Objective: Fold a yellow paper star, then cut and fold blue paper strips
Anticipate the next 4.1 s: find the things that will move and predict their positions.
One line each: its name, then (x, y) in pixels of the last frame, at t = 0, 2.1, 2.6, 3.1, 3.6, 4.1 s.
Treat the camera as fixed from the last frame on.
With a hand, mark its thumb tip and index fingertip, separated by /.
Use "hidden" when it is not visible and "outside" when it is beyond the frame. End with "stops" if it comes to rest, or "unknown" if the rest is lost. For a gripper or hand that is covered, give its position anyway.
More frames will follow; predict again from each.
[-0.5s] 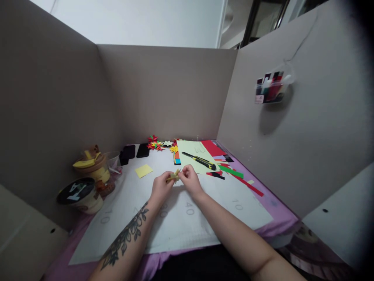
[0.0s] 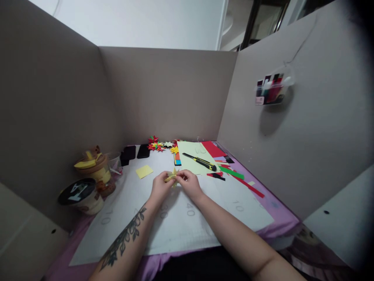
pale yellow paper star: (174, 177) (180, 174) (178, 176) (181, 169) (177, 176) (175, 174)
right hand: (178, 177)/(177, 177) (184, 170)/(188, 175) (182, 172)/(187, 177) (181, 171)/(184, 171) (180, 175)/(183, 169) (181, 175)/(179, 173)

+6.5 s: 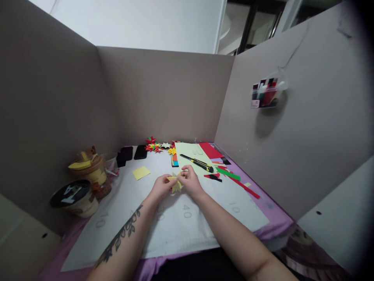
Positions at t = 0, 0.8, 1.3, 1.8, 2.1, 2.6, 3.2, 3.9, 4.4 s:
left hand: (179, 180)/(175, 182) (176, 181)/(174, 176) (176, 182)/(176, 179) (174, 182)/(175, 181) (173, 183)/(176, 181) (173, 184)/(176, 180) (176, 182)/(173, 177) stops
right hand: (179, 177)/(183, 170) (180, 176)/(180, 172) (177, 179)/(176, 177) (178, 176)/(177, 180) (177, 177)/(178, 180) (177, 178)/(178, 178) (176, 178)/(175, 177) (179, 176)/(176, 178) (180, 175)/(179, 173)

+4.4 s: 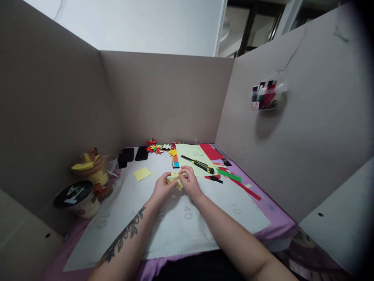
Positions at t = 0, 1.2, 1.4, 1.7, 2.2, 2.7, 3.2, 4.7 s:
left hand: (178, 182)/(175, 175) (178, 182)/(174, 176) (178, 181)/(174, 176) (173, 177)/(168, 174) (172, 176)/(173, 176) (173, 177)/(174, 178) (173, 178)/(173, 180) (175, 181)/(175, 180)

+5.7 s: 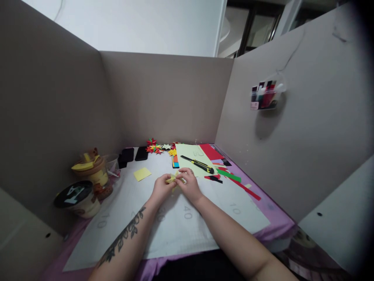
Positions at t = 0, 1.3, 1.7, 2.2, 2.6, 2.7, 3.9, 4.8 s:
right hand: (177, 179)/(176, 180) (177, 180)/(174, 181) (179, 179)/(179, 179) (178, 178)/(181, 171) (180, 176)/(184, 170) (181, 176)/(184, 171) (177, 180)/(176, 179) (178, 179)/(178, 180)

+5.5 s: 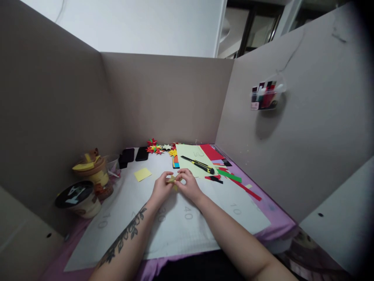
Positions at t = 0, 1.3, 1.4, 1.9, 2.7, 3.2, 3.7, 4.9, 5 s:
right hand: (176, 182)/(176, 182) (179, 178)/(183, 172) (180, 178)/(182, 172) (180, 177)/(184, 170) (177, 180)/(176, 180) (178, 179)/(176, 179) (180, 178)/(177, 179) (178, 179)/(174, 179) (178, 180)/(174, 180)

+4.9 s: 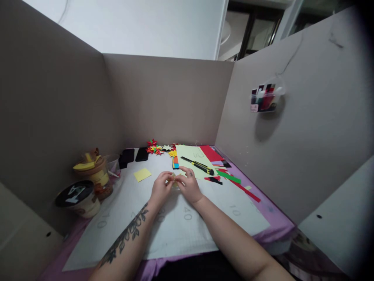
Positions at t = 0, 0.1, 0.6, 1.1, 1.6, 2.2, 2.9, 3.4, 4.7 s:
left hand: (172, 180)/(174, 181) (172, 181)/(174, 183) (174, 182)/(171, 170) (176, 183)/(172, 172) (175, 180)/(173, 173) (176, 181)/(172, 173) (175, 181)/(173, 173) (175, 179)/(170, 173) (173, 178)/(168, 172)
right hand: (178, 180)/(173, 179) (178, 181)/(174, 181) (179, 180)/(177, 180) (179, 179)/(181, 174) (181, 178)/(184, 172) (180, 177)/(179, 177) (179, 178)/(180, 176) (179, 177)/(182, 172) (178, 179)/(181, 173)

